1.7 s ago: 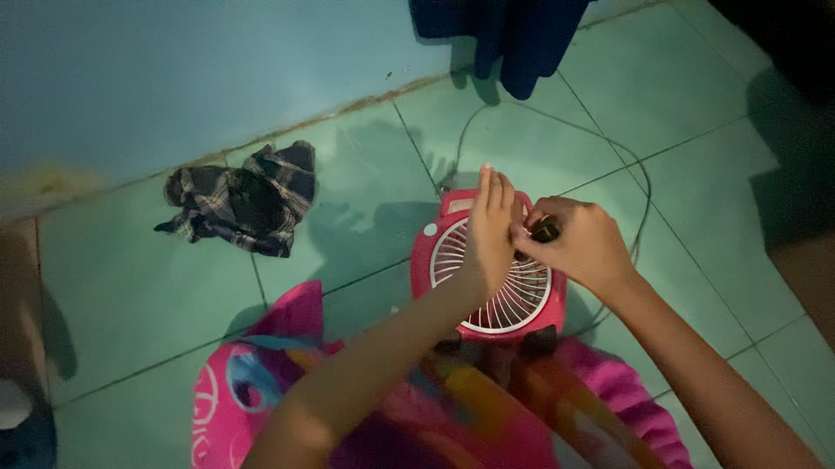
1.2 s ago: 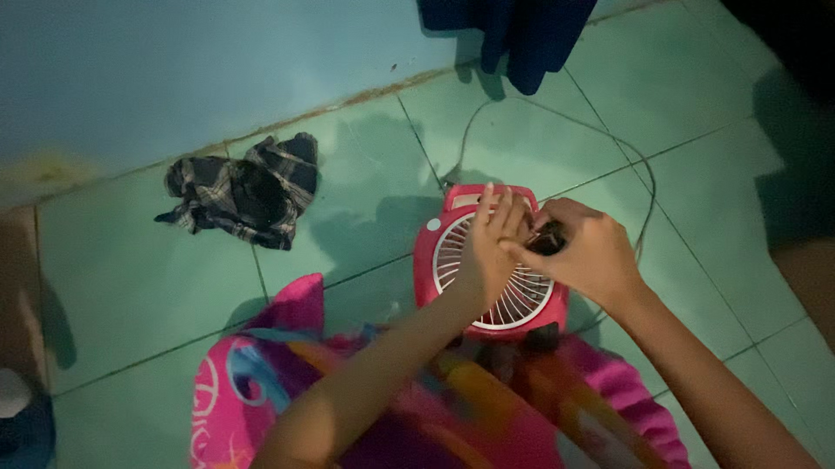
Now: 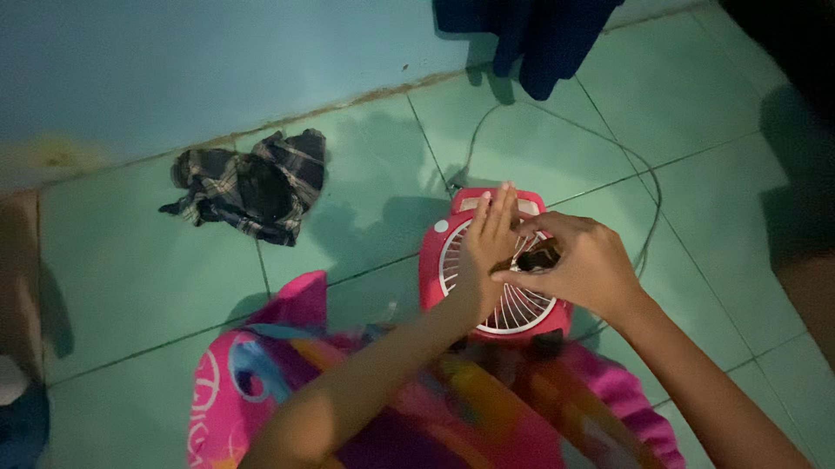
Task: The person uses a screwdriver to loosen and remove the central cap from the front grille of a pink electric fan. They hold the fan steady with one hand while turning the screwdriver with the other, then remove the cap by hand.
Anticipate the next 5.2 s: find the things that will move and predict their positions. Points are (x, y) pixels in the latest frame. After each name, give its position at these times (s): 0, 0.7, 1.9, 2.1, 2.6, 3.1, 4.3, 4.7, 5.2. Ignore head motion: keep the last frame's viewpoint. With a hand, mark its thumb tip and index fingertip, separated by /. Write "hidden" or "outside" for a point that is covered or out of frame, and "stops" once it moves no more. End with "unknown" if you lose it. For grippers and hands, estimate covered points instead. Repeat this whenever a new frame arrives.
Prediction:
black and orange screwdriver: (536, 259) (554, 245) (545, 241) (536, 243) (544, 236) (548, 236) (542, 234) (537, 247) (539, 252)
left hand: (522, 218)/(523, 178) (526, 226)/(524, 181) (506, 215)/(536, 176) (505, 233)/(532, 187) (518, 241)/(529, 196) (526, 228)/(524, 184) (514, 270)/(508, 255) (510, 271)/(507, 255) (508, 274)/(504, 260)
right hand: (501, 279)/(524, 231) (520, 256)/(529, 226) (513, 238)/(530, 217) (520, 217)/(531, 201) (529, 193)/(538, 183) (526, 212)/(532, 178) (529, 244)/(530, 210) (533, 226)/(559, 211) (542, 235)/(561, 222)

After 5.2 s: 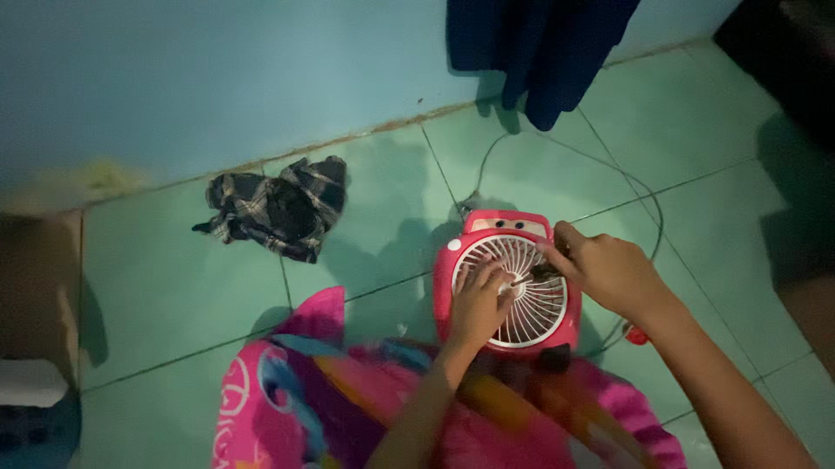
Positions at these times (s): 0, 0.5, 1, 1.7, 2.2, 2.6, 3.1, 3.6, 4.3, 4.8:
black and orange screwdriver: (543, 271) (540, 270) (536, 272) (545, 270) (538, 273) (543, 269) (549, 267) (549, 261) (549, 262) (567, 281)
right hand: (545, 255)/(562, 243) (540, 266)/(564, 242) (536, 264)/(548, 237) (540, 288)/(548, 240) (542, 298)/(530, 240) (519, 275)/(534, 254) (531, 276)/(545, 269) (531, 282)/(533, 267) (530, 278)/(543, 263) (541, 289)/(540, 280)

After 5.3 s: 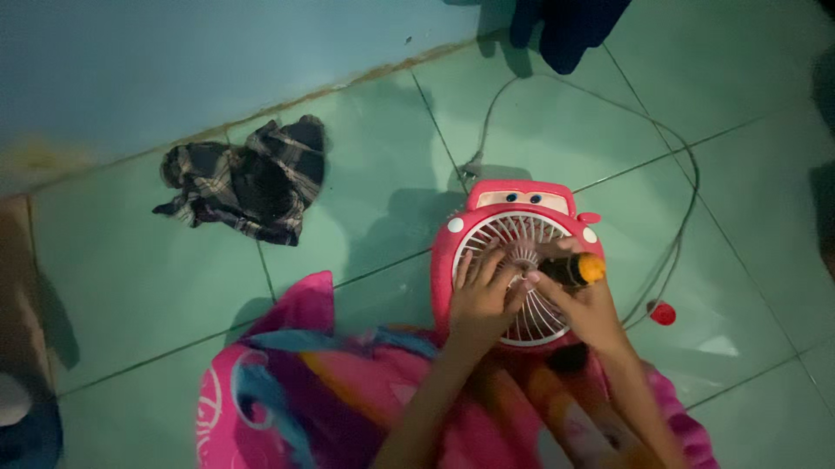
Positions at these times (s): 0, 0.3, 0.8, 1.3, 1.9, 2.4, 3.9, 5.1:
black and orange screwdriver: (565, 271) (565, 248) (584, 258) (579, 266) (561, 272) (571, 280) (585, 263) (552, 261)
right hand: (534, 273)/(546, 247) (545, 269)/(546, 249) (551, 268)/(558, 251) (563, 279)/(553, 248) (536, 284)/(555, 260) (539, 279)/(550, 266) (552, 276)/(562, 249) (545, 282)/(549, 269)

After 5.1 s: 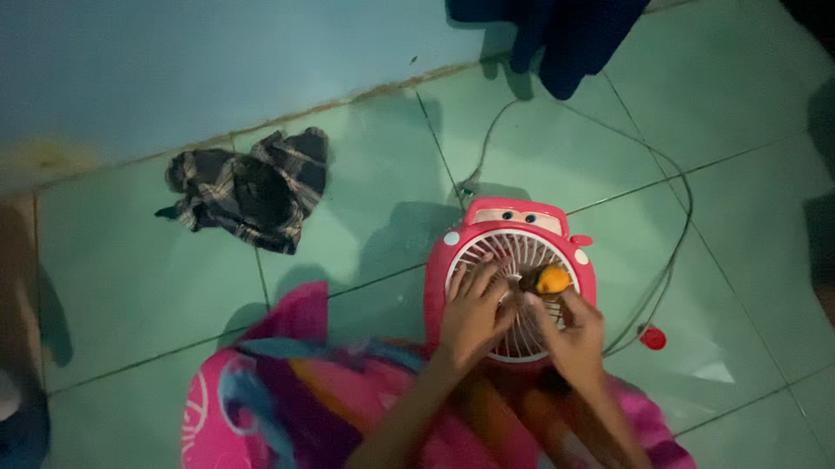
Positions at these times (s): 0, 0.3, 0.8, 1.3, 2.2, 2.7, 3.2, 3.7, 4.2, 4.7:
black and orange screwdriver: (538, 280) (568, 292) (536, 261) (559, 264) (568, 292) (576, 282) (551, 282) (576, 293) (567, 295) (582, 296)
right hand: (530, 301)/(535, 288) (541, 299)/(546, 279) (521, 282)/(522, 257) (553, 292)/(554, 268) (536, 290)/(574, 279) (559, 294)/(556, 279) (530, 296)/(543, 275) (552, 303)/(553, 280) (543, 299)/(571, 272) (546, 297)/(566, 279)

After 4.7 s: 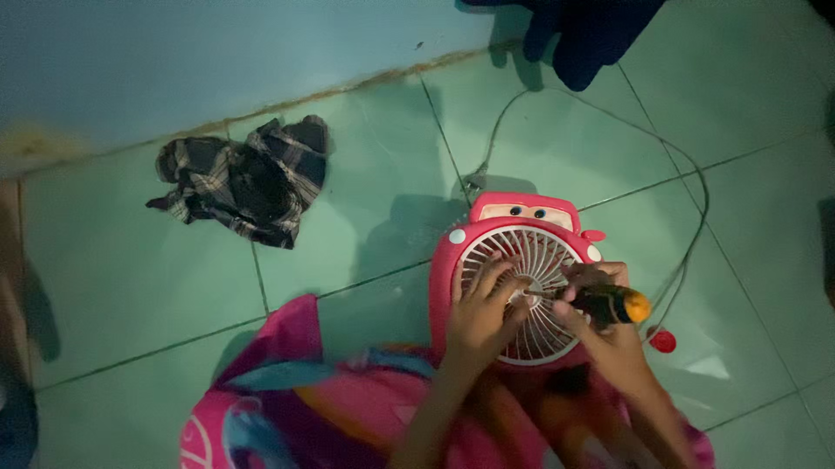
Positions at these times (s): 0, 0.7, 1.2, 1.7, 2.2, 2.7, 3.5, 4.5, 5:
black and orange screwdriver: (598, 302) (589, 294) (574, 295) (580, 301) (587, 314) (580, 293) (572, 327) (593, 291) (586, 304)
right hand: (559, 302)/(580, 283) (567, 314)/(569, 285) (574, 317)/(577, 288) (553, 309)/(569, 287) (546, 304)/(562, 290) (558, 306)/(572, 287) (545, 331)/(565, 285) (570, 301)/(594, 273) (556, 309)/(589, 279)

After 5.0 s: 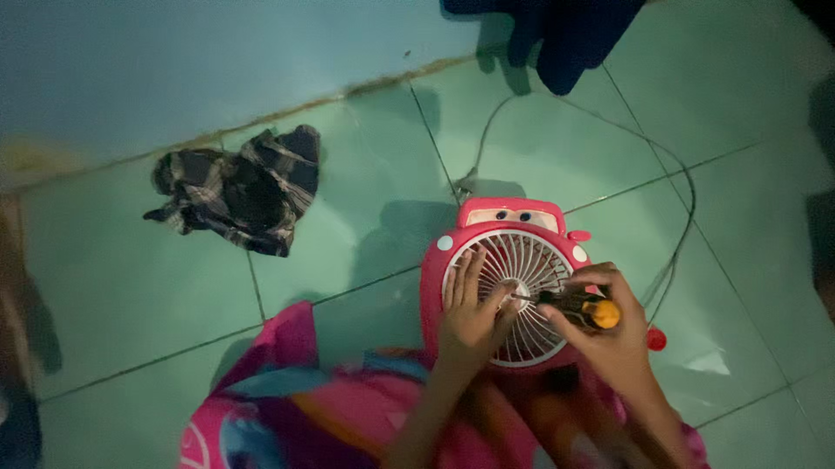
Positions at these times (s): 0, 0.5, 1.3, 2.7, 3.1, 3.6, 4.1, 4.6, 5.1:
black and orange screwdriver: (574, 306) (566, 312) (563, 294) (573, 286) (566, 293) (574, 292) (576, 295) (546, 303) (556, 297)
right hand: (546, 312)/(576, 282) (537, 314)/(557, 300) (555, 303)/(543, 281) (552, 303)/(566, 284) (547, 303)/(549, 281) (545, 298)/(550, 287) (552, 299)/(563, 279) (531, 312)/(555, 287) (529, 293)/(557, 274)

